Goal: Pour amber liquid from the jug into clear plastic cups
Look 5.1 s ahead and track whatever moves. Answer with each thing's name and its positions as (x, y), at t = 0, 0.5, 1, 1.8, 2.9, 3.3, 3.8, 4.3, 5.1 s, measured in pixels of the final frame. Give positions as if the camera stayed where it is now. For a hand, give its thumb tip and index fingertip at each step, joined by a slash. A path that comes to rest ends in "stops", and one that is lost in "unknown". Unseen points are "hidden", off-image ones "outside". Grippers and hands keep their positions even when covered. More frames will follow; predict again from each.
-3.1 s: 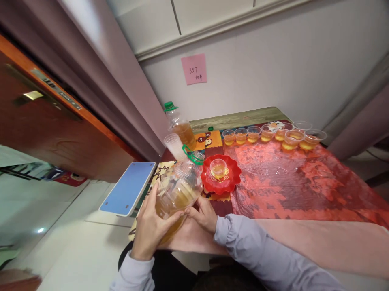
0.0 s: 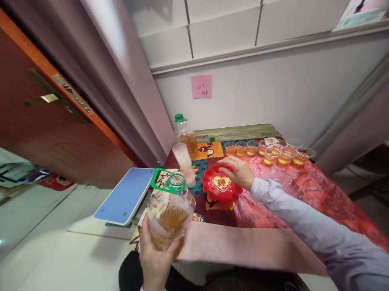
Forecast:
open plastic jug with green handle: (170, 215) (172, 213) (173, 214) (174, 212) (183, 206) (187, 202) (189, 200) (191, 198) (191, 196)
left hand: (179, 229)/(145, 214) (179, 231)/(145, 214) (179, 231)/(146, 214) (181, 230)/(147, 212) (188, 222)/(161, 198) (189, 214)/(171, 188) (191, 209)/(176, 183) (191, 208)/(181, 181) (193, 206)/(182, 181)
right hand: (220, 167)/(218, 163) (190, 181)/(184, 180) (189, 181)/(182, 177) (224, 177)/(225, 178) (190, 224)/(185, 209) (193, 216)/(184, 221) (197, 210)/(182, 218) (198, 208)/(182, 218) (199, 206)/(181, 214)

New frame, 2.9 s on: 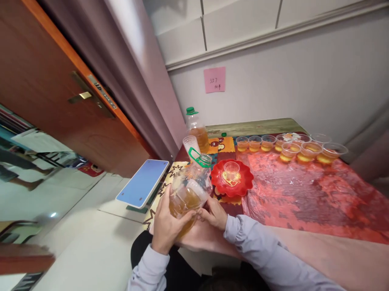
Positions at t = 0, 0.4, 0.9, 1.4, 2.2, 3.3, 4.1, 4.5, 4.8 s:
open plastic jug with green handle: (189, 194) (194, 191) (195, 189) (197, 187) (198, 186) stops
left hand: (193, 209)/(169, 185) (195, 202)/(179, 176) (197, 198)/(184, 172) (197, 196)/(188, 171) (198, 194)/(190, 171) (200, 193)/(191, 169) stops
right hand: (195, 211)/(192, 197) (198, 203)/(190, 208) (202, 199)/(188, 205) (203, 197)/(189, 205) (205, 195)/(188, 201) (206, 194)/(187, 205) (207, 194)/(187, 203) stops

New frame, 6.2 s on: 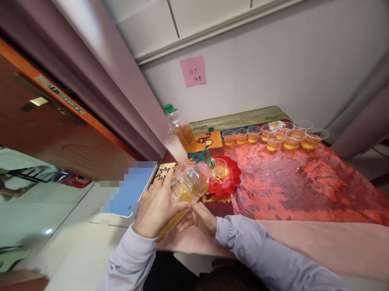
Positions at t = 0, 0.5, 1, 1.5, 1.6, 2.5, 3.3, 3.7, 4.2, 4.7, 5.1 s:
open plastic jug with green handle: (185, 189) (185, 189) (185, 189) (185, 189) (185, 189) (166, 205) (159, 210) stops
clear plastic cup: (219, 169) (219, 169) (219, 169) (219, 169) (219, 169) (219, 169) (220, 168) (216, 168) (256, 140) stops
left hand: (186, 199)/(172, 174) (186, 199)/(173, 173) (186, 199)/(172, 172) (186, 199)/(173, 173) (186, 199)/(172, 173) (171, 220)/(142, 200) (167, 226)/(133, 212) (167, 221)/(135, 208) (167, 219)/(136, 207) (167, 219)/(135, 206) (167, 222)/(133, 210)
right hand: (193, 199)/(175, 211) (193, 198)/(175, 209) (192, 199)/(174, 209) (193, 198)/(174, 208) (193, 198)/(174, 209) (178, 234)/(178, 210) (213, 174)/(219, 159) (212, 174)/(215, 161) (249, 141)/(259, 135) (252, 141)/(262, 136) (234, 143)/(237, 138)

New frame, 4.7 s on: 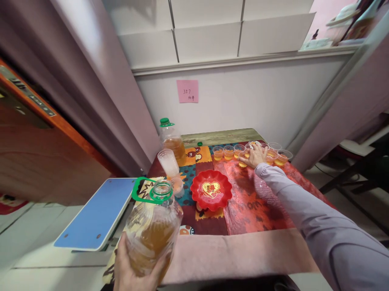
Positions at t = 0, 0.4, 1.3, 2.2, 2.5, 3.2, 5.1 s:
open plastic jug with green handle: (153, 231) (153, 233) (154, 232) (155, 231) (155, 231) (172, 219) (181, 210)
left hand: (162, 244)/(121, 232) (162, 248)/(119, 238) (165, 251)/(120, 239) (166, 249)/(122, 235) (167, 247)/(122, 235) (178, 236)/(146, 214) (185, 225)/(171, 195)
right hand: (238, 158)/(246, 154) (226, 160)/(228, 154) (180, 192)/(177, 192) (216, 187)/(215, 187) (213, 190)/(214, 179) (184, 248)/(175, 216) (190, 230)/(171, 235)

